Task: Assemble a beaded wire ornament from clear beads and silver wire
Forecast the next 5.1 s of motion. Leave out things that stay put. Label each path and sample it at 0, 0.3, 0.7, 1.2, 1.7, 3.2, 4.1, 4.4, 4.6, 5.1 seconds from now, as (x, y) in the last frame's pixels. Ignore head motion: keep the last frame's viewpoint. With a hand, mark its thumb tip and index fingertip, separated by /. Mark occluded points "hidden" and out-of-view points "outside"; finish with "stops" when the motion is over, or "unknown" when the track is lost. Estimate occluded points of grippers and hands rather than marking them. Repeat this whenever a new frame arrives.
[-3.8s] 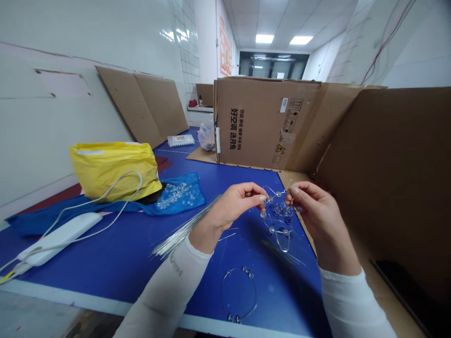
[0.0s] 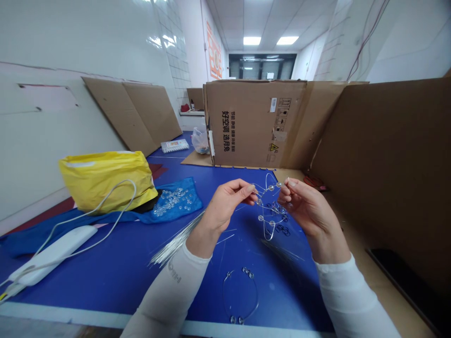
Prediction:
silver wire ornament with clear beads: (269, 205) (270, 206) (275, 198) (270, 193) (263, 185) (263, 182) (273, 184) (269, 187) (271, 188) (278, 187)
left hand: (258, 185)/(255, 193) (258, 183)/(256, 194) (267, 196)/(266, 187) (264, 196)/(265, 196) (254, 186)/(255, 186) (256, 187)/(256, 182) (265, 192)/(254, 185) (263, 189)/(252, 188) (261, 188)/(252, 186) (256, 191)/(257, 186)
right hand: (287, 181)/(289, 188) (288, 180)/(289, 185) (297, 178)/(299, 182) (294, 176)/(291, 178) (292, 178)/(283, 178) (282, 185)/(280, 186) (291, 181)/(289, 180) (285, 186)/(282, 186) (288, 186)/(285, 185) (298, 180)/(297, 179)

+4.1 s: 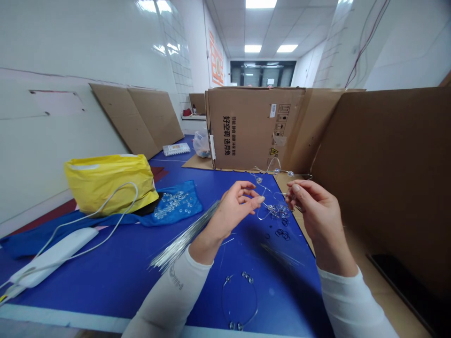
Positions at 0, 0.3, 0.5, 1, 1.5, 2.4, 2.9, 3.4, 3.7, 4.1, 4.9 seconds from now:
silver wire ornament with clear beads: (273, 188) (269, 191) (271, 192) (278, 191) (263, 185) (256, 178) (254, 176) (256, 178) (258, 177) (262, 180) (256, 199)
left hand: (265, 196)/(254, 188) (264, 193)/(252, 192) (262, 192)/(252, 190) (256, 195)/(257, 190) (258, 192)/(257, 194) (254, 188)/(253, 190) (253, 184)/(250, 188) (254, 185)/(251, 188) (254, 185)/(251, 188) (255, 187)/(253, 190) (242, 193)/(243, 199)
right hand: (291, 185)/(289, 185) (284, 190)/(282, 190) (288, 190)/(284, 189) (298, 184)/(296, 184) (292, 184)/(288, 182) (270, 202)/(269, 199) (267, 206)/(265, 209) (263, 205)/(266, 212) (267, 204)/(268, 211) (276, 204)/(274, 210) (278, 199)/(277, 204)

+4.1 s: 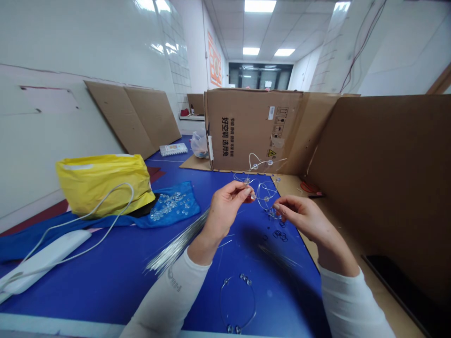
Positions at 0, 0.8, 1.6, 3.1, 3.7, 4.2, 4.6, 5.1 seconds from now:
silver wire ornament with clear beads: (261, 181) (255, 201) (263, 195) (263, 198) (261, 196) (261, 196) (261, 195) (264, 199)
left hand: (253, 188)/(252, 192) (240, 194)/(241, 201) (252, 193)/(252, 198) (254, 192)/(251, 190) (251, 190)/(247, 187) (251, 189)/(247, 187) (249, 188)/(246, 185) (253, 190)/(249, 188)
right hand: (274, 205)/(272, 211) (276, 201)/(275, 205) (280, 195)/(280, 203) (281, 197)/(275, 194) (287, 192)/(275, 194) (290, 194)/(279, 193) (285, 194)/(281, 200) (283, 194)/(277, 199)

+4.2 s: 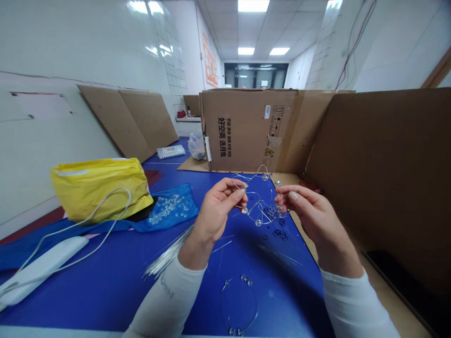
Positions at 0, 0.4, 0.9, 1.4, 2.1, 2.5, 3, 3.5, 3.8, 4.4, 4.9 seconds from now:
silver wire ornament with clear beads: (259, 196) (258, 195) (261, 199) (262, 203) (267, 210) (269, 209) (264, 215) (269, 219) (267, 214) (265, 214) (256, 226)
left hand: (248, 189)/(244, 187) (246, 188)/(243, 185) (250, 190)/(246, 188) (250, 191)/(247, 189) (259, 201)/(253, 196) (262, 203)/(255, 198) (265, 211)/(263, 208) (263, 212)/(266, 218) (260, 212)/(262, 218) (256, 213)/(260, 219) (260, 206)/(259, 220)
right hand: (287, 193)/(277, 192) (282, 193)/(279, 199) (280, 193)/(275, 198) (283, 198)/(278, 198) (285, 193)/(282, 194) (284, 189)/(280, 192) (276, 196)/(274, 196) (272, 198)/(272, 198) (272, 201)/(266, 200) (269, 204)/(262, 203) (265, 206)/(261, 205)

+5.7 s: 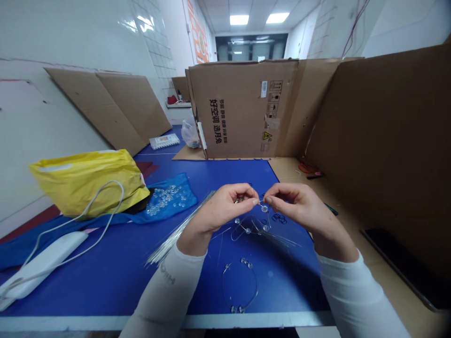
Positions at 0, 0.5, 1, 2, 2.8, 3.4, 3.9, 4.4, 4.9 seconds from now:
silver wire ornament with clear beads: (252, 218) (252, 215) (250, 210) (247, 216) (247, 220) (247, 223) (249, 227) (246, 228) (244, 224)
left hand: (260, 203)/(259, 205) (259, 200)/(258, 203) (257, 192)/(255, 194) (254, 199)/(250, 202) (254, 200)/(250, 202) (254, 203)/(251, 207) (257, 205)/(252, 209) (255, 212)/(252, 216) (253, 212)/(250, 218)
right hand: (266, 199)/(265, 207) (266, 196)/(266, 203) (265, 189)/(263, 195) (262, 198)/(262, 204) (259, 200)/(260, 206) (260, 204)/(259, 209) (259, 202)/(262, 211) (256, 208)/(261, 216) (254, 203)/(255, 213)

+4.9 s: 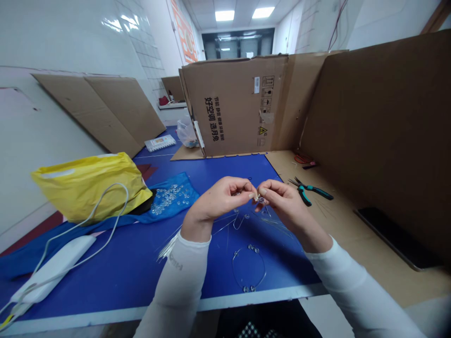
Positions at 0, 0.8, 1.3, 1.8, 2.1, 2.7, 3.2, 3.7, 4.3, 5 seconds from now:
silver wire ornament with clear beads: (250, 208) (253, 204) (255, 201) (256, 203) (254, 200) (254, 201) (254, 196) (255, 193) stops
pliers with teal and black handles: (305, 190) (305, 190) (305, 190) (305, 190) (303, 191) (313, 170) (313, 203) (307, 202) (306, 201) (312, 204)
left hand: (258, 197)/(256, 203) (257, 195)/(259, 200) (256, 191)/(260, 194) (258, 188)/(259, 194) (255, 185)/(255, 191) (255, 186)/(256, 194) (256, 182)/(258, 190) (256, 181)/(260, 188) (258, 183)/(262, 190) (260, 185)/(263, 193)
right hand: (258, 189)/(260, 198) (262, 184)/(262, 194) (262, 182)/(265, 191) (265, 175)/(258, 185) (293, 184)/(295, 180) (310, 179)/(306, 174) (315, 216)/(302, 197) (307, 214)/(301, 197) (306, 212)/(300, 199) (310, 215)/(302, 199)

